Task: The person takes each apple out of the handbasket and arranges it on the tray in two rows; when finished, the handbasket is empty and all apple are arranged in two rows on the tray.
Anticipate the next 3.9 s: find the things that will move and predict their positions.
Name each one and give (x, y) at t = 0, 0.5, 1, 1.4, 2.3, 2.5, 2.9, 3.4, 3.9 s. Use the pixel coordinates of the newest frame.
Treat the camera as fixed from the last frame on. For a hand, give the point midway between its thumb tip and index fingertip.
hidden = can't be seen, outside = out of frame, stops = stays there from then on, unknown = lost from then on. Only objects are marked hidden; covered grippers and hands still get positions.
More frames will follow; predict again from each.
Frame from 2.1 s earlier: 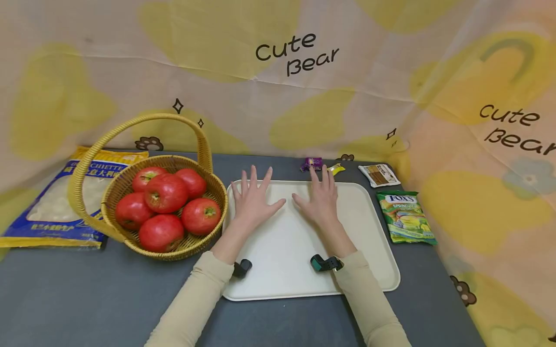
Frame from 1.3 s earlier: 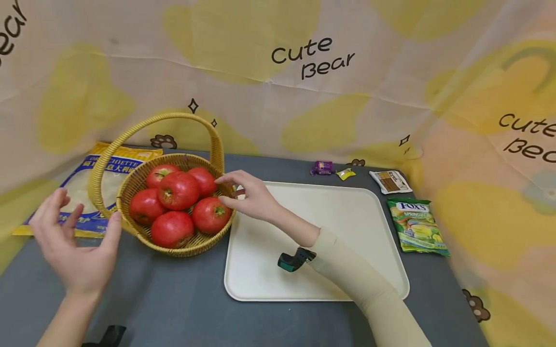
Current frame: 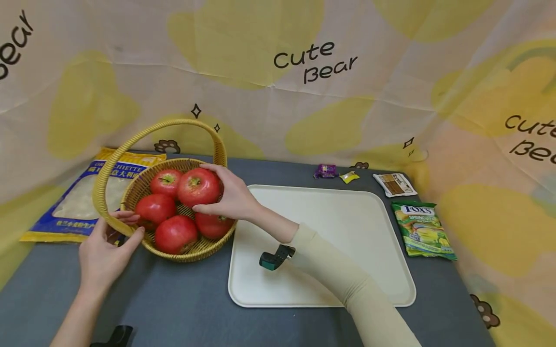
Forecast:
red apple: (199, 188) (255, 187) (267, 200) stops
red apple: (214, 224) (214, 224) (214, 224) (214, 224) (210, 220) (209, 220) (211, 213) (259, 197) (308, 200)
right hand: (195, 187) (253, 185) (264, 198) (263, 197) (206, 220) (206, 220) (208, 213) (254, 196) (305, 196)

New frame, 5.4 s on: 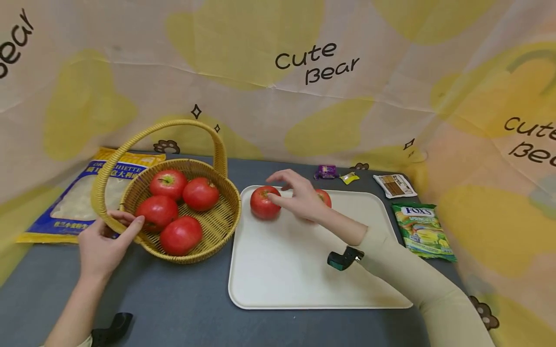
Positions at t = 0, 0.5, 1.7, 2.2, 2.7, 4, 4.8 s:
red apple: (201, 194) (200, 193) (230, 198) (320, 203) (360, 204) (357, 208) (359, 209)
right hand: (264, 190) (198, 188) (226, 196) (314, 200) (354, 202) (348, 199) (226, 209)

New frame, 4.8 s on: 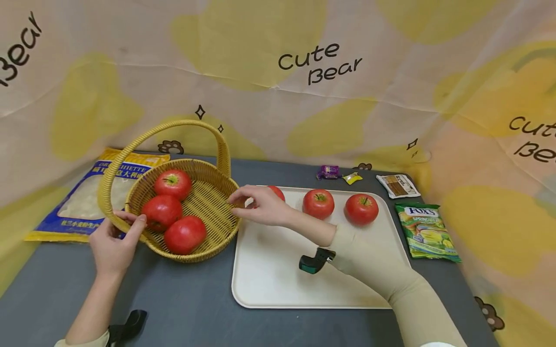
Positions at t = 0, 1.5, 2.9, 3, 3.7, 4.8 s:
red apple: (185, 235) (216, 222) (270, 256) stops
right hand: (229, 209) (212, 217) (261, 257) (261, 257) (250, 236) (152, 211)

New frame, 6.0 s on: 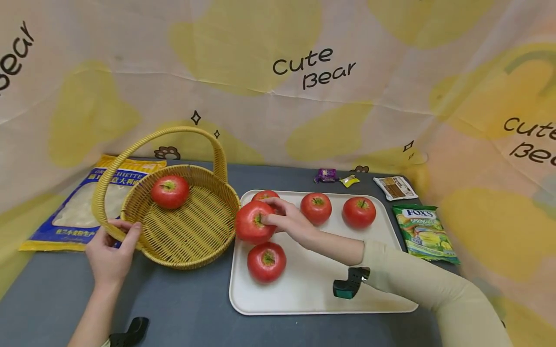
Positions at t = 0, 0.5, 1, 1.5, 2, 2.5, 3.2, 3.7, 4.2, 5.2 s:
red apple: (255, 222) (311, 244) (321, 259) stops
red apple: (170, 192) (170, 192) (170, 192) (170, 192) (170, 192) (170, 192) (170, 192) (170, 192) (169, 192) (199, 202)
left hand: (129, 228) (129, 227) (129, 227) (129, 226) (129, 226) (131, 225) (139, 230) stops
right hand: (257, 211) (313, 233) (322, 249) (324, 248) (324, 246) (326, 236) (255, 216) (185, 189) (165, 185) (194, 202)

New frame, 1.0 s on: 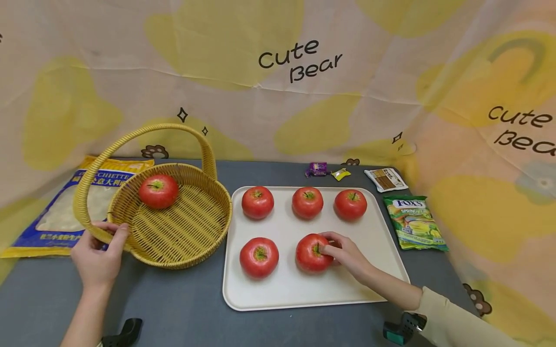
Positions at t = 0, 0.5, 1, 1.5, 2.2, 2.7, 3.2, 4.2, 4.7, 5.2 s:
red apple: (158, 191) (158, 191) (158, 191) (158, 191) (158, 191) (158, 191) (158, 191) (189, 201) (275, 214) (346, 224)
left hand: (116, 229) (117, 228) (116, 228) (119, 227) (127, 232) stops
right hand: (315, 243) (317, 242) (317, 240) (319, 230) (247, 213) (173, 188) (154, 184) (183, 201) (270, 211) (343, 222)

